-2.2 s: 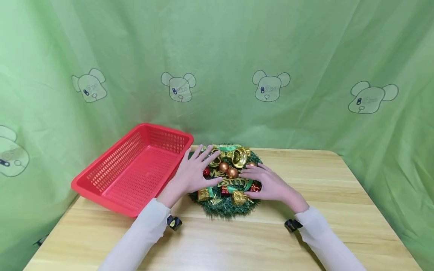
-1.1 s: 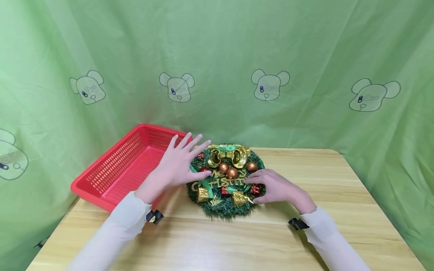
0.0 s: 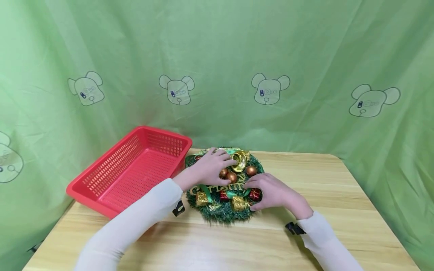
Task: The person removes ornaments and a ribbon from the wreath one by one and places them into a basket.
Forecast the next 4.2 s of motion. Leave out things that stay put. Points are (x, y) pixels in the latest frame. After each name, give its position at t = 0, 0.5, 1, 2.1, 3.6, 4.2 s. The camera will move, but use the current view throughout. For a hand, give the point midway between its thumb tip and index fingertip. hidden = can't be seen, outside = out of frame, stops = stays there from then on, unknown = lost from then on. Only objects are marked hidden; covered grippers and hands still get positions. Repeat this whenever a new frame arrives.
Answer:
copper ball ornament: (232, 178) (232, 177) (232, 178) (233, 177) (231, 170) (227, 156)
left hand: (244, 171) (245, 173) (243, 177) (243, 178) (242, 171) (237, 157)

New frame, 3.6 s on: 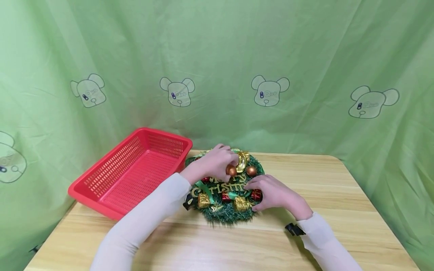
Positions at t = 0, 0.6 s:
copper ball ornament: (231, 171) (226, 157)
left hand: (242, 172) (237, 158)

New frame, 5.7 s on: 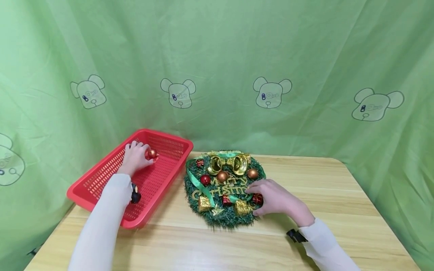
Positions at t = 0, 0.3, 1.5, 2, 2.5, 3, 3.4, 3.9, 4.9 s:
left hand: (163, 155) (163, 154) (193, 136) (219, 143) (237, 158) (239, 170) (237, 175) stops

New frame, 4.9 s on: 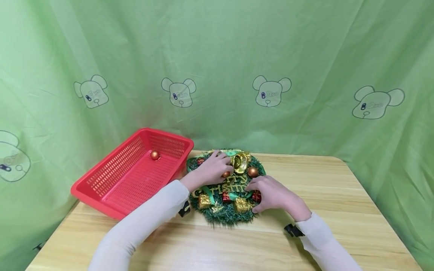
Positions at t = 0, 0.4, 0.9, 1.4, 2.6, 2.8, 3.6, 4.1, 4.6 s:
copper ball ornament: (226, 174) (225, 171) (223, 166) (221, 162) (207, 150) (202, 149) (179, 141) (169, 140) (165, 142)
left hand: (239, 175) (238, 169) (236, 166) (235, 163) (221, 152) (217, 150) (195, 141) (184, 139) (180, 141)

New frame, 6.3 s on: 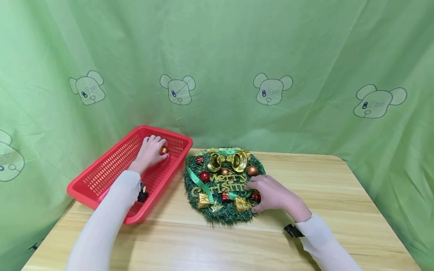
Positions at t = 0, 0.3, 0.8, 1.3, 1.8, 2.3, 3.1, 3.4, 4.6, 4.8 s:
left hand: (179, 150) (178, 150) (179, 151) (180, 153) (180, 152) (181, 152) (183, 139) (190, 132) (223, 154) (222, 159)

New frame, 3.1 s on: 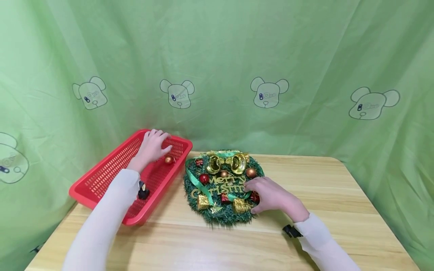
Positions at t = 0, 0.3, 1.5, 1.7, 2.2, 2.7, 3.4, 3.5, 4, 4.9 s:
shiny red ball ornament: (204, 179) (204, 179) (204, 179) (204, 179) (204, 179) (205, 176) (205, 175) (205, 174) (207, 169) (203, 161)
left hand: (183, 142) (190, 134) (222, 156) (220, 160) (222, 173) (219, 177) (218, 177) (219, 176) (221, 172) (218, 162)

